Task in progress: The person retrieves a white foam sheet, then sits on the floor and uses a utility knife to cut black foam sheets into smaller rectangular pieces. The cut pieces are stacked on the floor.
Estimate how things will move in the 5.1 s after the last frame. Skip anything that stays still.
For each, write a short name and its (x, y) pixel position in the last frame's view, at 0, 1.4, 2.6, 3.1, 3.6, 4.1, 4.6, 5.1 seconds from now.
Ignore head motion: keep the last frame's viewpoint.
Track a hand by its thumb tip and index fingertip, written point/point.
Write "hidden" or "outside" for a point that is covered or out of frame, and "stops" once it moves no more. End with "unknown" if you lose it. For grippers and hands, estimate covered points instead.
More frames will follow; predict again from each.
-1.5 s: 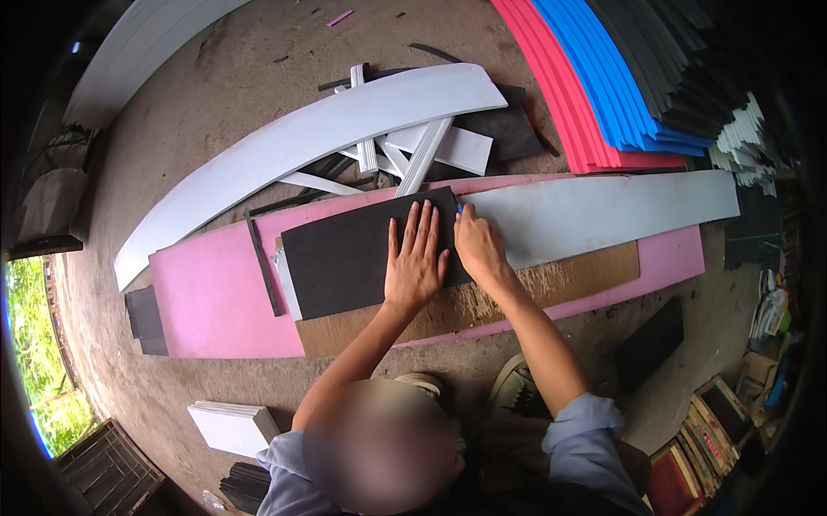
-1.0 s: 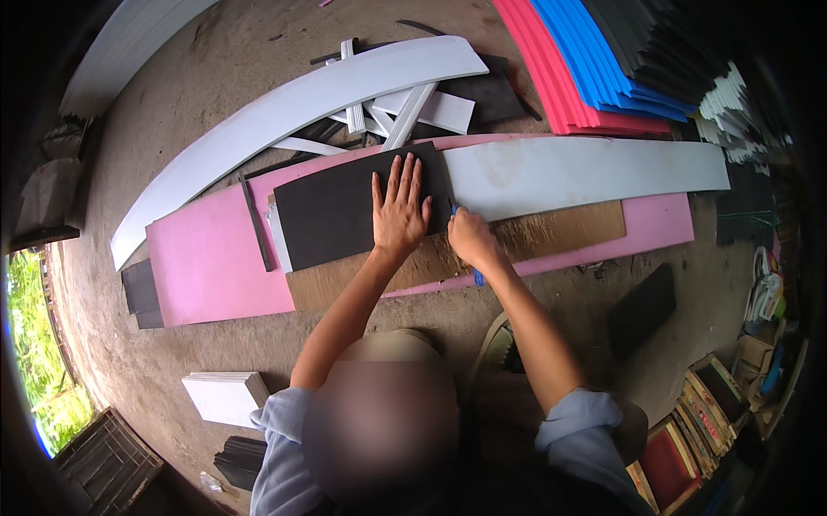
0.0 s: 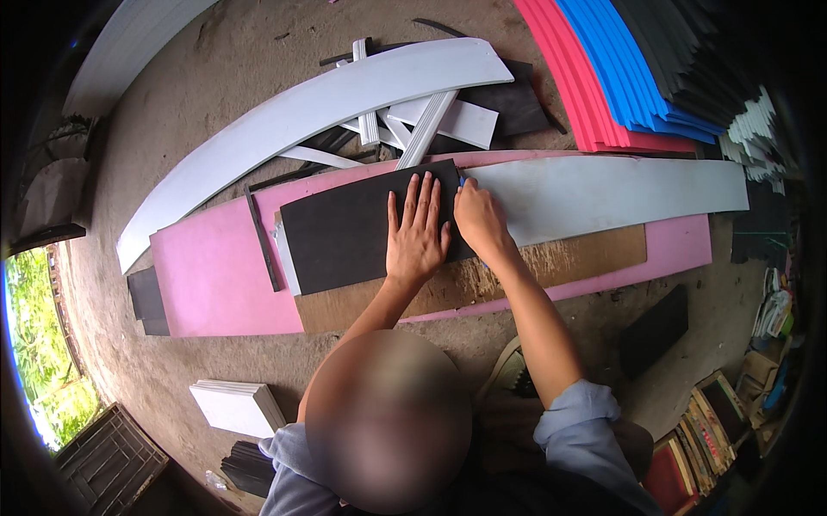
blue utility knife: (463, 184) (437, 216) (560, 238) (503, 261) (495, 244) (483, 264) (559, 200) (412, 209)
black rectangular foam template: (368, 230) (277, 251) (232, 265) stops
long white foam strip: (614, 191) (614, 191) (640, 190) (648, 189) (642, 189) (631, 178) stops
white rectangular foam piece: hidden (395, 224) (381, 223) (376, 209) (373, 212) (366, 209) (278, 149) (359, 253)
left hand: (446, 223)/(436, 181) (356, 255)/(345, 214) (480, 223)/(474, 181) (471, 236)/(475, 222) (472, 235)/(477, 224) (464, 239)/(467, 225) (162, 178)/(133, 160) (308, 296)/(295, 285)
right hand: (459, 192)/(467, 193) (431, 217)/(440, 222) (552, 248)/(560, 225) (499, 280)/(517, 263) (493, 266)/(504, 251) (483, 276)/(491, 267) (552, 214)/(555, 212) (390, 227)/(415, 218)

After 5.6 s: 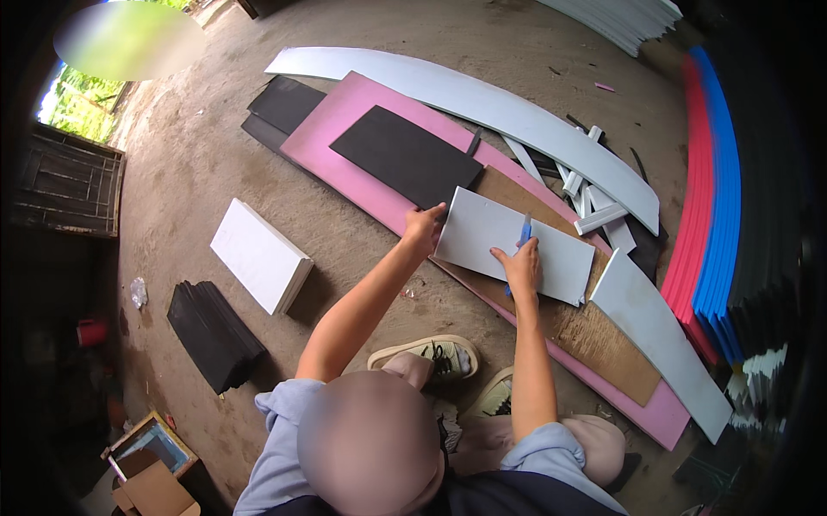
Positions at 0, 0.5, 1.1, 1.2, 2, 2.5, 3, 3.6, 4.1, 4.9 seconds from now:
blue utility knife: (525, 236) (580, 249) (590, 277) (591, 277) (595, 277) (595, 277) (590, 274) (577, 269) (568, 254) (541, 310)
black rectangular foam template: (406, 157) (460, 172) (505, 239) (504, 239) (501, 235) (503, 237) (503, 237) (493, 235) stops
white rectangular foam piece: (514, 246) (497, 244) (431, 223) (430, 220) hidden hidden hidden hidden hidden hidden
left hand: (449, 207)/(434, 206) (374, 152)/(383, 143) (428, 210)/(428, 194) (432, 223)/(433, 205) (434, 228)/(439, 202) (436, 229)/(439, 202) (432, 231)/(438, 202) (541, 273)/(552, 235) (544, 274)/(556, 238) (542, 273)/(560, 241)
right hand: (492, 251)/(523, 243) (564, 237)/(569, 244) (570, 274)/(583, 274) (569, 275)/(585, 272) (569, 277)/(586, 270) (569, 280)/(583, 273) (564, 277)/(581, 272) (550, 275)/(569, 270) (567, 259)/(568, 264) (536, 316)/(542, 320)

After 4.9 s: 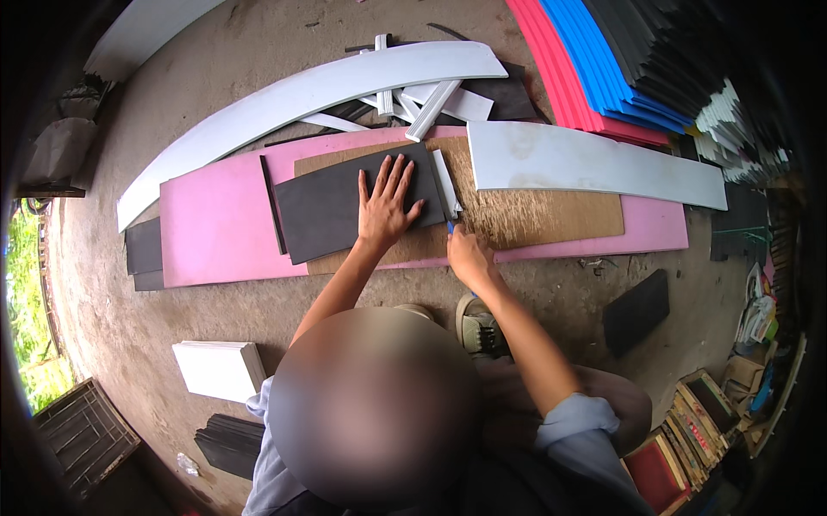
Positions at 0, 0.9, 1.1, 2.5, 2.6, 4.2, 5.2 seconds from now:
blue utility knife: (451, 230) (425, 156) (421, 152) (475, 186) (480, 179) (489, 124) (410, 186)
narrow white foam offcut: (446, 183) (446, 183) (446, 183) (446, 183) (446, 183) (438, 126) hidden
left hand: (421, 201)/(412, 162) (429, 222)/(409, 166) (429, 220)/(408, 164) (429, 223)/(413, 169) (429, 223)/(413, 169) (348, 168)/(322, 109) (380, 192)/(376, 171)
right hand: (449, 239)/(460, 237) (425, 163)/(434, 166) (420, 159)/(430, 163) (466, 196)/(475, 200) (468, 184)/(477, 187) (432, 135)/(462, 126) (410, 199)/(424, 190)

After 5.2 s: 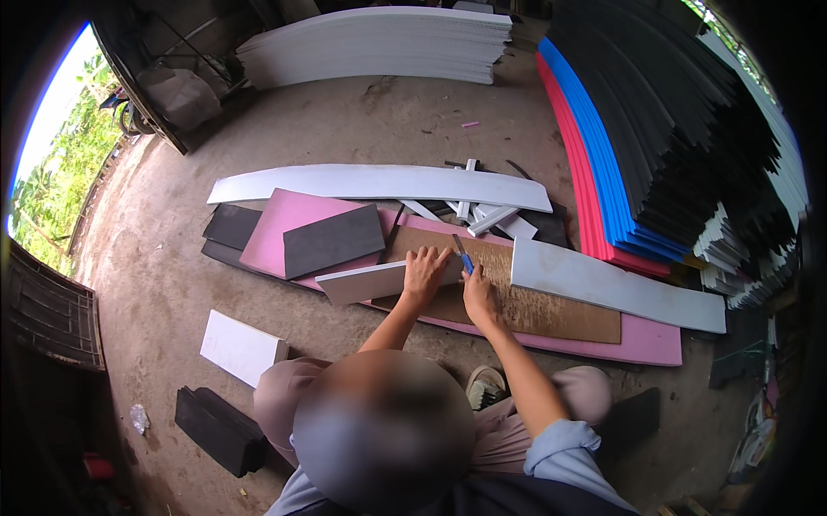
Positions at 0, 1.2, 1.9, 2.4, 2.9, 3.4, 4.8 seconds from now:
blue utility knife: (468, 264) (465, 271) (460, 271) (456, 297) (478, 242) (466, 244) (453, 246)
black rectangular foam template: (333, 241) (333, 241) (333, 241) (333, 241) (333, 241) (334, 240) (393, 266)
white rectangular foam piece: (384, 279) (384, 284) (381, 286) (371, 286) (396, 207) (429, 243) (428, 260)
narrow white foam offcut: hidden (461, 267) (458, 268) (464, 250) stops
left hand: (446, 263)/(448, 248) (445, 270)/(446, 262) (442, 271)/(443, 262) (435, 263)/(434, 257) (351, 129)/(356, 137) (348, 240)/(348, 252) (371, 280)/(361, 261)
right hand: (466, 272)/(475, 271) (462, 288)/(468, 283) (455, 286)/(462, 288) (455, 308)/(462, 310) (453, 238)/(459, 237) (456, 254)/(467, 253) (459, 272)/(471, 263)

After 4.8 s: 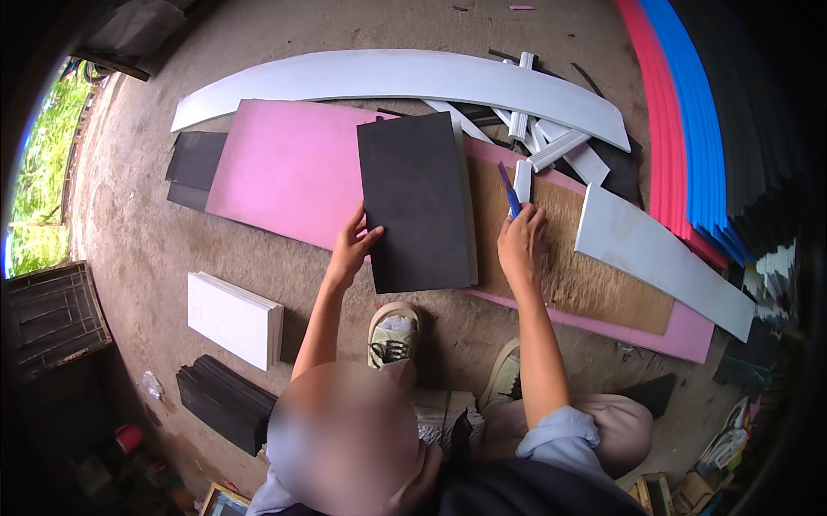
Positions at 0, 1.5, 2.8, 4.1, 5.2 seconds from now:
blue utility knife: (513, 201) (522, 250) (522, 250) (552, 244) (459, 130)
white rectangular foam piece: (467, 200) (468, 209) (468, 215) (478, 229) hidden
left hand: (383, 228)/(368, 197) (383, 224)/(367, 194) (385, 222)/(363, 198) (355, 210)/(334, 184) unknown
right hand: (507, 218)/(524, 208) (470, 224)/(475, 211) (470, 222)/(472, 209) (552, 221)/(530, 250) (460, 138)/(470, 142)

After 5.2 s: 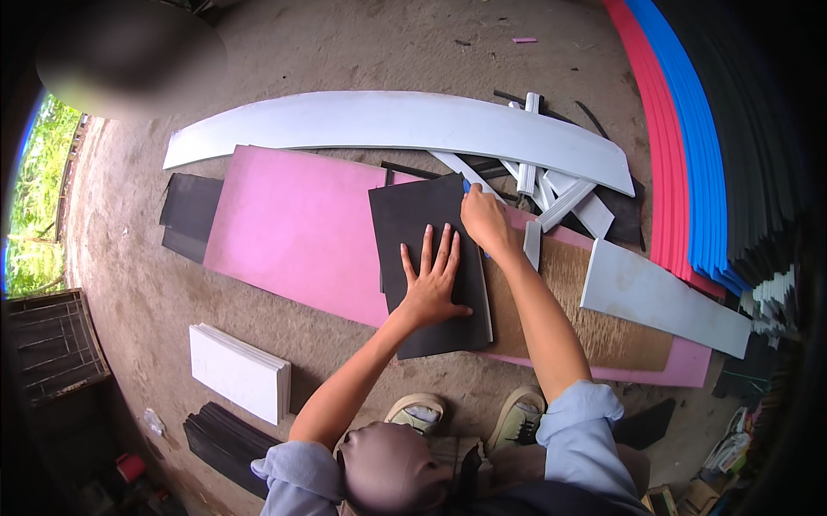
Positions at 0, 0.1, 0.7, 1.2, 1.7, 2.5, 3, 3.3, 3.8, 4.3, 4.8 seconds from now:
blue utility knife: (468, 188) (476, 204) (487, 343) (511, 333) (467, 193) (488, 333) (512, 347) (495, 268) (501, 273) (617, 320) (588, 344)
black rectangular foam template: (429, 264) (429, 264) (429, 264) (429, 264) (429, 264) (429, 264) (429, 264) (428, 266) (393, 268) (345, 412) (345, 412)
white rectangular foam piece: hidden hidden hidden hidden hidden hidden hidden (477, 266) (460, 271) (503, 365) (486, 405)
right hand: (468, 195)/(476, 197) (469, 197)/(476, 202) (481, 354)/(492, 345) (508, 335)/(511, 336) (465, 206)/(473, 204) (486, 343)/(495, 335) (504, 345)/(507, 343) (478, 272)/(491, 269) (472, 274)/(489, 267) (563, 302)/(580, 289) (564, 340)/(582, 301)

